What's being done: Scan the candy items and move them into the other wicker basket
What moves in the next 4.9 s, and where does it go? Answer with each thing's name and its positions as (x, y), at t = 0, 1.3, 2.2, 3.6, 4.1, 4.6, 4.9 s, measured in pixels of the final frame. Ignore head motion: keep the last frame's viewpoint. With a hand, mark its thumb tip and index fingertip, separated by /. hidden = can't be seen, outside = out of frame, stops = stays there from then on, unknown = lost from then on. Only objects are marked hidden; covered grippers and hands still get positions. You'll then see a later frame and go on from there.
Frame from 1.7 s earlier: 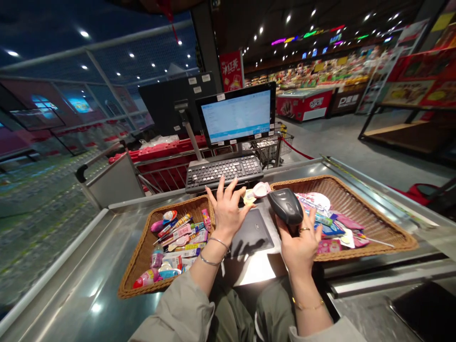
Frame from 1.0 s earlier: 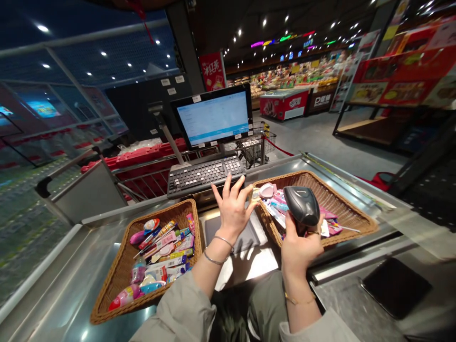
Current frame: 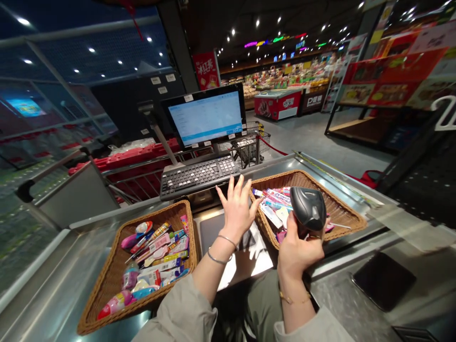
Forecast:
black handheld barcode scanner: (308, 209) (202, 228) (188, 240) (188, 239) (190, 234) (193, 230) (195, 228)
pink bottle-shaped candy with red tip: (115, 304) (115, 304) hidden (121, 299) (135, 262) (144, 243) (151, 239)
left hand: (258, 199)/(252, 182) (164, 254)/(153, 234) (152, 277)/(157, 259) (133, 300)/(125, 291) (141, 268)/(135, 253) (150, 250)/(144, 235) (151, 246)/(149, 231)
right hand: (291, 215)/(315, 213) (205, 238)/(207, 231) (190, 250)/(195, 242) (190, 251)/(195, 242) (194, 245)/(197, 239) (197, 244)/(200, 237) (200, 242)/(200, 233)

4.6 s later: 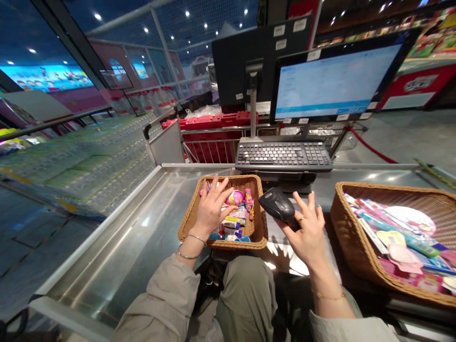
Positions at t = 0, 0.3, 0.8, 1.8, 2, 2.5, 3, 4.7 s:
pink bottle-shaped candy with red tip: (235, 198) (244, 197) (245, 198) (244, 193) (244, 193) (242, 190) (249, 192) (244, 191)
left hand: (235, 205)/(233, 190) (238, 202)/(240, 189) (239, 203)/(243, 194) (242, 201)/(239, 186) (243, 200)/(239, 186) (240, 195)/(237, 183) (246, 198)/(244, 183) (241, 188)/(241, 187)

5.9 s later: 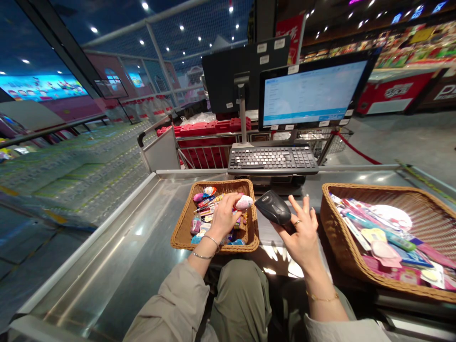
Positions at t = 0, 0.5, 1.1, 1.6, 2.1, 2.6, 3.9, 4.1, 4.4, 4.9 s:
pink bottle-shaped candy with red tip: (243, 202) (244, 198) (247, 195) (247, 195) (248, 195) (248, 195) (244, 192) stops
left hand: (241, 209)/(243, 197) (242, 205)/(242, 191) (243, 202)/(245, 188) (243, 201)/(245, 187) unknown

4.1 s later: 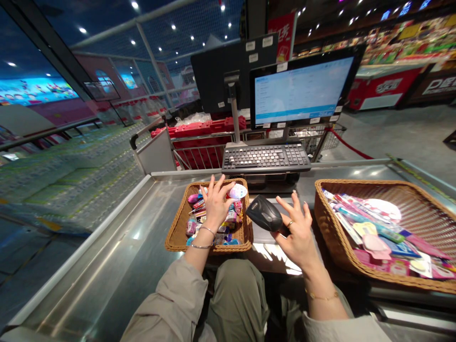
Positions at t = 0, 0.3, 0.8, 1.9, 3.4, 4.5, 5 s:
black handheld barcode scanner: (264, 214) (265, 214) (265, 214) (267, 214) (337, 202) (443, 214) (325, 199)
pink bottle-shaped candy with red tip: (237, 192) (238, 192) (237, 192) (239, 193) (291, 184) (384, 236) (384, 236)
left hand: (231, 197)/(233, 185) (231, 198)/(234, 185) (230, 199)/(233, 185) (235, 198)/(239, 184) (289, 192)/(294, 174) (355, 198)/(349, 173) (276, 206)/(266, 185)
right hand: (274, 225)/(271, 215) (274, 225)/(271, 215) (274, 226)/(271, 217) (278, 226)/(274, 218) (329, 217)/(339, 208) (409, 217)/outside (316, 212)/(334, 196)

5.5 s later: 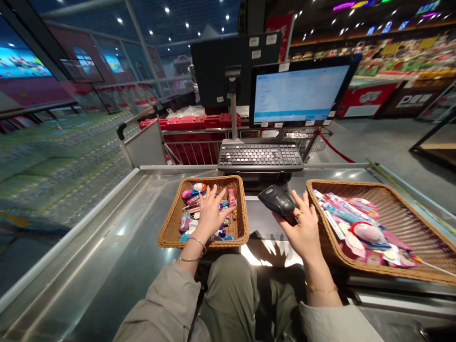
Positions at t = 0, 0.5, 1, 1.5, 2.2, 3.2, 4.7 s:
black handheld barcode scanner: (277, 200) (265, 208) (259, 211) (257, 212) (259, 212) (266, 211) (272, 210)
flat blue candy pack: (185, 237) hidden hidden hidden (199, 237) (215, 199) (242, 196)
left hand: (231, 207)/(225, 190) (223, 219)/(219, 200) (210, 232)/(210, 215) (199, 241)/(202, 231) (198, 241)/(199, 236) (219, 196)/(214, 192) (229, 203)/(240, 195)
right hand: (278, 214)/(279, 208) (268, 222)/(268, 216) (262, 225)/(263, 220) (260, 225)/(261, 220) (262, 225)/(263, 220) (266, 224)/(269, 218) (273, 224)/(275, 218)

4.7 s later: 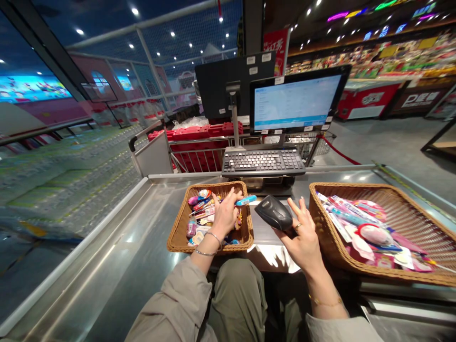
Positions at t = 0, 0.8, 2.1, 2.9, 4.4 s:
flat blue candy pack: (246, 200) (255, 201) (252, 193) stops
left hand: (234, 208)/(244, 199) (246, 207)/(251, 200) (241, 199)/(246, 194) stops

